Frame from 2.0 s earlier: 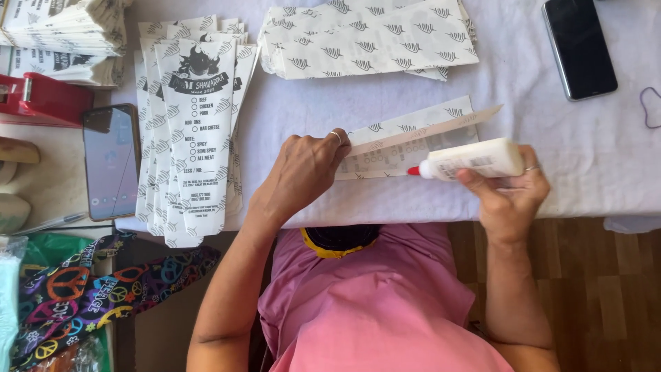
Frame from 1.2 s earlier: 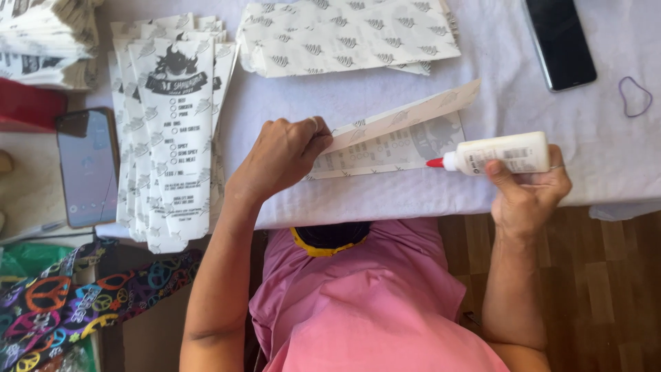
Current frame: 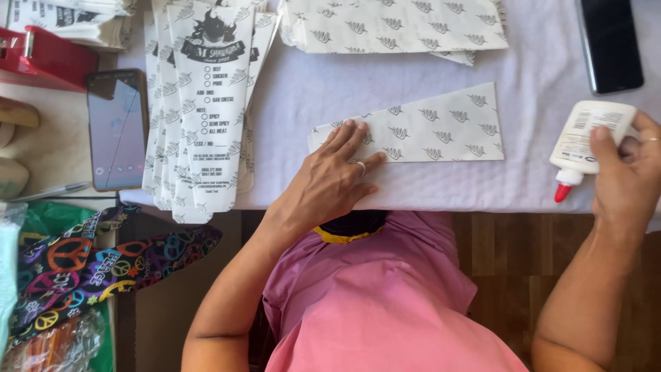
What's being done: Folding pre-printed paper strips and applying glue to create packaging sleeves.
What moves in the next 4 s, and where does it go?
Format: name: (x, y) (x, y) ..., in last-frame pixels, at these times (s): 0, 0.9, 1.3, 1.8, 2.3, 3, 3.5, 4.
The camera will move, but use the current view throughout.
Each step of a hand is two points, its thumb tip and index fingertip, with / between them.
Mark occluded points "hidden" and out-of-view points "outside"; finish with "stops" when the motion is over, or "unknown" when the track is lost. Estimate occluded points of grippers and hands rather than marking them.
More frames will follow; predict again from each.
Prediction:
white glue bottle with red tip: (589, 143) (589, 142) (589, 142) (589, 142) (589, 142) (579, 145) (577, 144) (507, 136)
printed paper sleeve: (413, 131) (415, 129) (411, 130) (409, 131) (413, 21) (398, 18) stops
printed paper sleeve: (214, 103) (214, 103) (214, 103) (214, 103) (265, 104) (416, 118) (418, 122) (423, 121)
left hand: (374, 188)/(381, 153) (381, 187)/(389, 156) (341, 195)/(346, 155) (412, 215)/(413, 147) (232, 129)/(216, 133) (383, 156)/(385, 133) (366, 134)/(355, 153) (365, 122)/(358, 129)
right hand: (598, 129)/(622, 110) (440, 147)/(445, 129) (440, 155)/(450, 100) (448, 159)/(449, 96) (430, 78)/(414, 55) (572, 144)/(618, 123) (565, 155)/(611, 138) (494, 144)/(536, 129)

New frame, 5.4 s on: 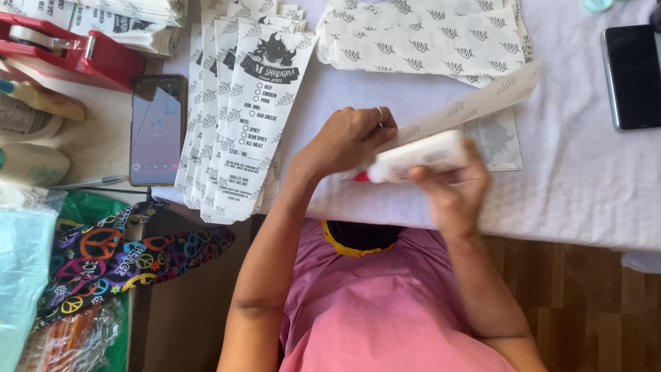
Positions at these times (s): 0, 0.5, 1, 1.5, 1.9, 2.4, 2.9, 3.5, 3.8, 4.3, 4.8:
white glue bottle with red tip: (416, 157) (598, 157) (607, 154) (607, 154) (607, 154) (607, 154) (607, 154) (607, 154) (607, 154) (607, 154) (600, 161)
printed paper sleeve: (444, 119) (440, 140) (433, 142) (434, 142) (433, 141) (432, 143) (429, 141) (431, 150) (428, 42) (424, 35) (424, 35)
printed paper sleeve: (258, 119) (258, 119) (258, 119) (258, 119) (258, 119) (258, 119) (258, 119) (258, 119) (423, 201) (442, 153) (446, 150)
left hand: (391, 134)/(387, 134) (401, 165)/(401, 168) (399, 171)/(398, 175) (399, 170)/(403, 171) (405, 185)/(411, 172) (362, 182)/(357, 175) (427, 161)/(407, 120) (434, 225)/(420, 151) (406, 223)/(401, 229) (229, 123)/(219, 95) (403, 178)/(404, 163)
right hand: (408, 172)/(442, 147) (615, 147)/(650, 118) (492, 170)/(488, 173) (491, 168)/(490, 172) (449, 149)/(445, 148) (438, 170)/(445, 119) (444, 170)/(447, 113) (503, 150)/(543, 95) (451, 84)/(456, 37) (468, 180)/(478, 146) (589, 171)/(609, 163)

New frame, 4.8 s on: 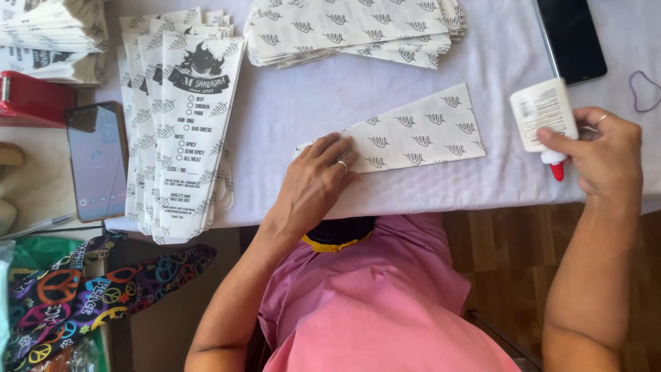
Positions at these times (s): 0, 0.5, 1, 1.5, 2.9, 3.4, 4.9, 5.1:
white glue bottle with red tip: (544, 122) (520, 153) (498, 151) (550, 147) (540, 131) (533, 130) stops
printed paper sleeve: (398, 134) (402, 138) (402, 137) (401, 138) (386, 137) (378, 135) stops
left hand: (356, 170)/(355, 154) (344, 153)/(342, 151) (339, 145)/(335, 147) (337, 143)/(336, 142) (335, 164)/(332, 161) (300, 171)/(313, 160) (340, 192)/(341, 163) (339, 193)/(337, 164)
right hand: (539, 132)/(558, 121) (498, 169)/(514, 149) (476, 156)/(502, 147) (531, 149)/(563, 148) (549, 123)/(567, 96) (439, 157)/(436, 158) (390, 162)/(402, 157) (393, 161)/(395, 124)

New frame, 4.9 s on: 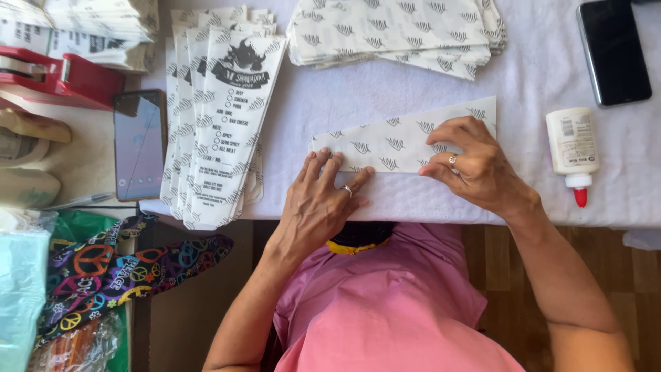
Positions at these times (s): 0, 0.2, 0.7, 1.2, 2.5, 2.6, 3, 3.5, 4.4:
printed paper sleeve: (408, 142) (406, 144) (409, 142) (404, 143) (405, 144) (409, 146) (408, 147) (410, 147) (416, 101)
printed paper sleeve: (229, 122) (229, 122) (229, 122) (229, 122) (229, 122) (229, 122) (229, 122) (229, 122) (228, 136)
left hand: (368, 196)/(371, 167) (367, 196)/(367, 168) (336, 168)/(335, 162) (322, 168)/(331, 162) (351, 169)/(318, 132) (350, 169)/(317, 133) (351, 170)/(318, 135) (333, 166)/(308, 136) (208, 134)/(202, 130)
right hand: (420, 170)/(432, 166) (422, 170)/(428, 133) (430, 173)/(440, 109) (431, 172)/(440, 110) (417, 174)/(454, 88) (381, 206)/(393, 118) (457, 170)/(490, 96) (462, 207)/(508, 146) (434, 115)/(425, 114)

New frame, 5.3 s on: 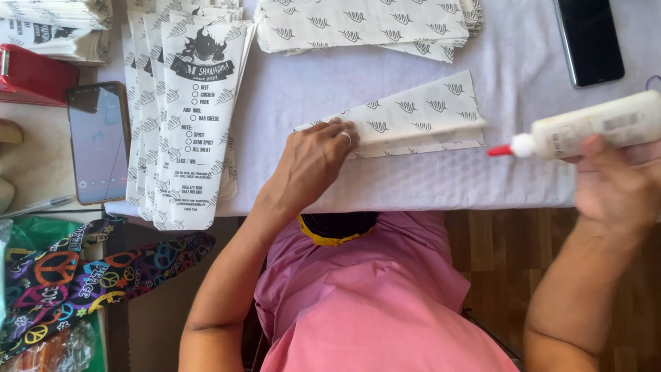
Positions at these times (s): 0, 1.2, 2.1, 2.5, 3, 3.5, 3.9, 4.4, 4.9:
white glue bottle with red tip: (587, 127) (504, 138) (529, 118) (550, 116) (558, 130) stops
printed paper sleeve: (398, 122) (402, 117) (398, 123) (397, 124) (393, 125) (388, 123) (394, 122) (390, 121) (393, 135)
left hand: (350, 136)/(347, 148) (341, 118)/(336, 127) (360, 156)/(353, 129) (378, 194)/(378, 146) (377, 194)/(377, 146) (379, 197)/(380, 145) (419, 155)/(411, 130) (370, 179)/(316, 119) (380, 208)/(391, 151)
right hand: (593, 138)/(638, 98) (500, 145)/(537, 132) (545, 108)/(579, 99) (544, 110)/(548, 96) (466, 169)/(476, 133) (407, 144)/(410, 94) (419, 143)/(428, 74) (422, 143)/(434, 71) (428, 146)/(448, 93)

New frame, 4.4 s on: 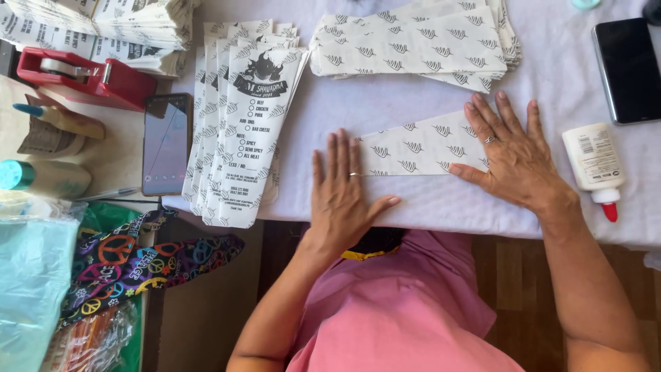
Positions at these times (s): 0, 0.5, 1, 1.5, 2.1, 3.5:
white glue bottle with red tip: (593, 163) (593, 163) (593, 163) (587, 150) (585, 161) (484, 162)
printed paper sleeve: (426, 145) (426, 157) (406, 49) (406, 42) stops
printed paper sleeve: (251, 134) (251, 134) (262, 108) (436, 142) stops
left hand: (400, 198)/(355, 139) (408, 227)/(423, 172) (233, 120)/(220, 114) (375, 161)/(393, 136) (391, 169)/(393, 158) (382, 138)/(377, 142)
right hand: (454, 168)/(469, 102) (460, 170)/(482, 123) (430, 80)/(420, 59) (571, 145)/(585, 125) (580, 170)/(617, 158) (477, 166)/(512, 159)

